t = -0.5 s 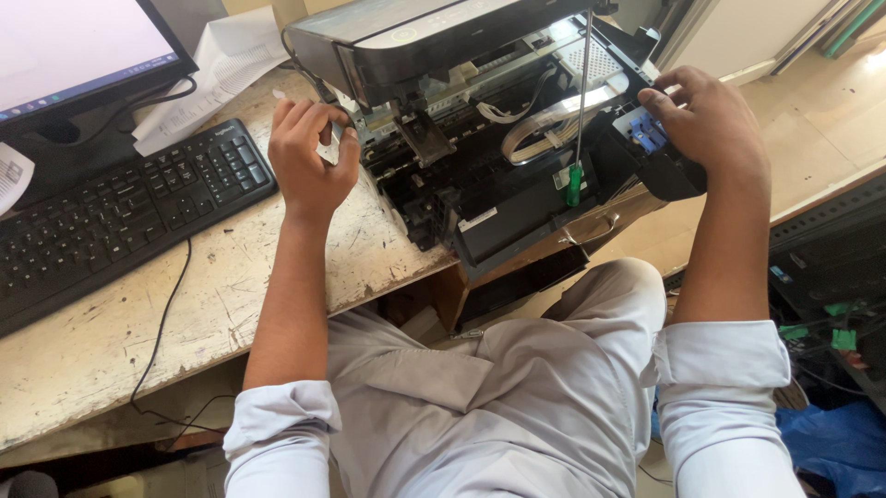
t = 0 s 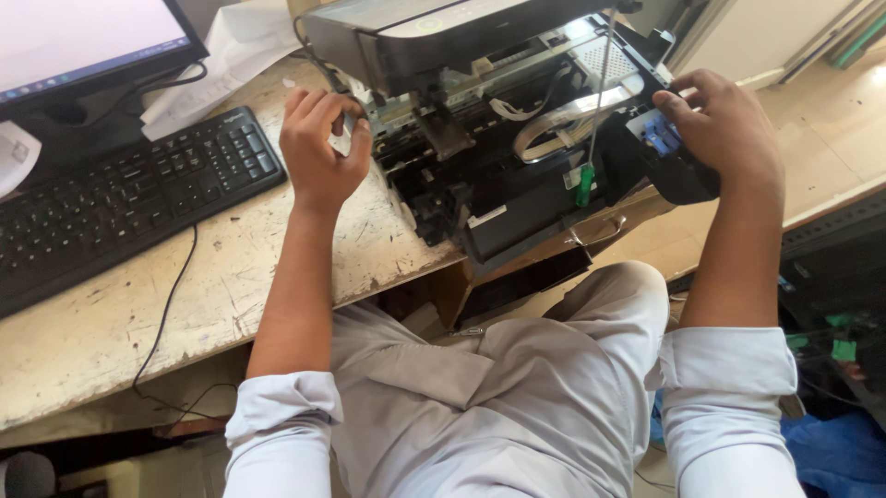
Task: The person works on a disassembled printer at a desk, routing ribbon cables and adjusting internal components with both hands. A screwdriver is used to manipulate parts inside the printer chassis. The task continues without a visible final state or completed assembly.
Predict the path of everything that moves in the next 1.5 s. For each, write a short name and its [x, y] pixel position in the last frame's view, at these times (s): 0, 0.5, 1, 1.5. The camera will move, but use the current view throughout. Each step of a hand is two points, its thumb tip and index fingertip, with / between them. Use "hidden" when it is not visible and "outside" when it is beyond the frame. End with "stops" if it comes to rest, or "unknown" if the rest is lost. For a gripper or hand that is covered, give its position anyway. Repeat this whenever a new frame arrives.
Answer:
left hand: [358, 124]/[356, 122] [349, 114]/[346, 121] [266, 90]/[290, 96] [334, 99]/[330, 97]
right hand: [659, 96]/[677, 85] [653, 96]/[666, 85] [648, 86]/[661, 75] [659, 88]/[674, 77]

